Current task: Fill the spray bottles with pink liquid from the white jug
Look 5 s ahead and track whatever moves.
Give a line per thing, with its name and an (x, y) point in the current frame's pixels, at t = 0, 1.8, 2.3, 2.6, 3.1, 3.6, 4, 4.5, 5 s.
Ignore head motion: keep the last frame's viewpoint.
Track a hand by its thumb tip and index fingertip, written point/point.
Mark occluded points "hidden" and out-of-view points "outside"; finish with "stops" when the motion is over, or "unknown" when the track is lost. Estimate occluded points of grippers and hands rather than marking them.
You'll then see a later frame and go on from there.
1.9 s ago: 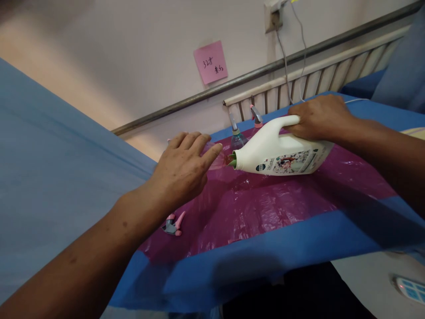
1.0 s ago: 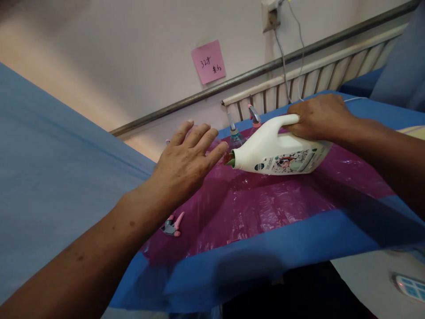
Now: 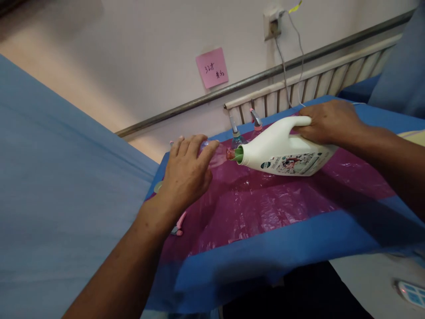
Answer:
white detergent jug: (289, 152) (277, 156) stops
clear pink spray bottle: (215, 156) hidden (244, 179) (240, 177) (240, 180) (240, 183) (240, 183) stops
pink and grey trigger spray head: (178, 228) (178, 228) (183, 231) (162, 222) (224, 127) (246, 143) (238, 164) stops
right hand: (292, 127)/(301, 124) (189, 233)/(174, 241) (177, 226)/(178, 226) (165, 212)/(155, 217) (202, 148)/(211, 139) (224, 157)/(231, 149) (229, 179)/(230, 168) (233, 177)/(232, 168) (234, 175)/(233, 166)

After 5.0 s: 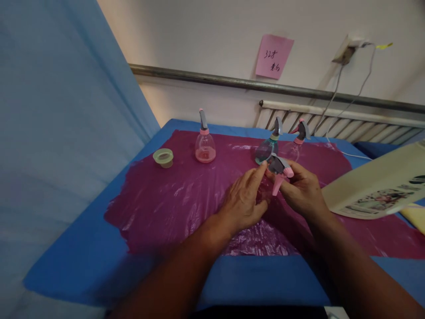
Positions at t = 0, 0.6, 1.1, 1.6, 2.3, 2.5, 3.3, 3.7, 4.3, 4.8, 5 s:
right hand: (268, 177)/(268, 167) (274, 175)/(281, 151) (273, 174)/(278, 152) (269, 175)/(272, 167) (274, 172)/(277, 150) stops

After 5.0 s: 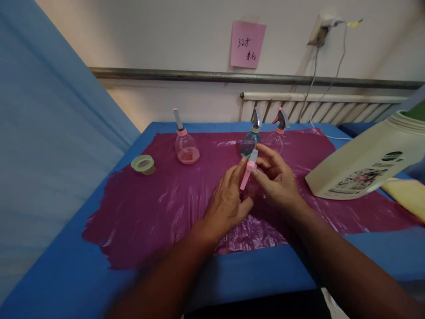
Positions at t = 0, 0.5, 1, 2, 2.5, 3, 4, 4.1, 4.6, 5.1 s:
clear pink spray bottle: (250, 190) (250, 190) (250, 189) (248, 183) (245, 186) (243, 186) (243, 182) (239, 174) (224, 149) (225, 150)
pink and grey trigger spray head: (251, 163) (251, 162) (251, 162) (260, 156) (255, 161) (257, 161) (258, 148) (260, 136) (230, 117) (231, 119)
left hand: (247, 195)/(247, 159) (249, 194)/(246, 159) (249, 194)/(248, 160) (256, 196)/(233, 156) (253, 192)/(240, 159) (251, 189)/(238, 157) (256, 189)/(228, 153) (251, 185)/(226, 153) (248, 189)/(248, 177) (250, 193)/(251, 185)
right hand: (250, 171)/(255, 146) (250, 171)/(255, 146) (251, 171)/(255, 146) (248, 173)/(260, 149) (243, 180)/(253, 153) (242, 180)/(253, 154) (249, 163)/(257, 153) (249, 152)/(259, 143) (225, 129)/(232, 123) (228, 130)/(236, 121)

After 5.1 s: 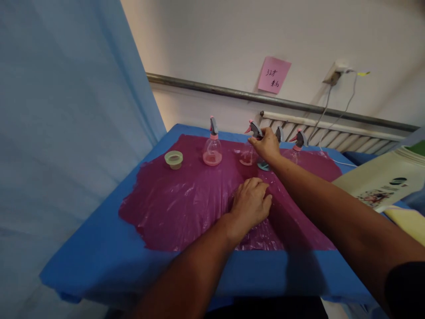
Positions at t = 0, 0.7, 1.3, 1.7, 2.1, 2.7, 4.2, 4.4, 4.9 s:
clear pink spray bottle: (212, 152) (212, 152) (215, 155) (261, 174) (268, 191) (273, 191) (266, 187) stops
pink and grey trigger spray head: (214, 127) (214, 127) (221, 129) (273, 141) (282, 163) (287, 166) (274, 161) stops
left hand: (269, 196)/(270, 190) (268, 199)/(268, 196) (267, 201)/(265, 200) (277, 184)/(270, 171) (273, 198)/(260, 156) (280, 205)/(268, 156) (277, 204)/(264, 162) stops
right hand: (250, 139)/(258, 133) (225, 138)/(228, 129) (216, 143)/(218, 142) (263, 159)/(263, 155) (274, 182)/(271, 176) (285, 181)/(276, 172) (273, 207)/(265, 178) (274, 208)/(265, 179) (276, 209)/(265, 179)

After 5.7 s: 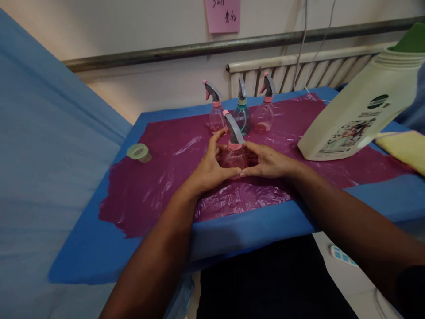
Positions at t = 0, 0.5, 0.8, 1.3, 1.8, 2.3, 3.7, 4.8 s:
left hand: (243, 173)/(227, 131) (242, 172)/(227, 133) (243, 173)/(223, 128) (242, 167)/(227, 136) (244, 169)/(230, 147) (243, 167)/(229, 146) (242, 169)/(230, 141) (243, 167)/(233, 144)
right hand: (240, 179)/(228, 150) (240, 179)/(229, 150) (239, 178)/(229, 151) (243, 167)/(233, 137) (231, 145)/(235, 137) (226, 140)/(229, 125) (228, 153)/(226, 141) (228, 148)/(235, 110)

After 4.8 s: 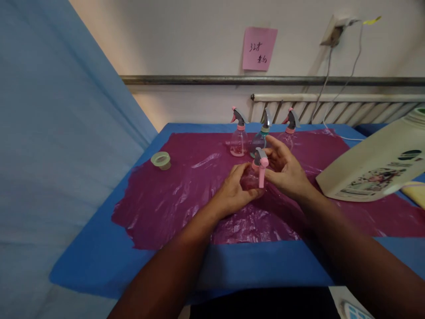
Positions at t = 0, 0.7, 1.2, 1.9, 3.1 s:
pink and grey trigger spray head: (261, 159) (261, 159) (260, 158) (268, 121) (272, 117)
right hand: (254, 170)/(264, 136) (259, 168)/(264, 140) (257, 169)/(261, 144) (261, 142)/(267, 107) (268, 133)/(274, 105)

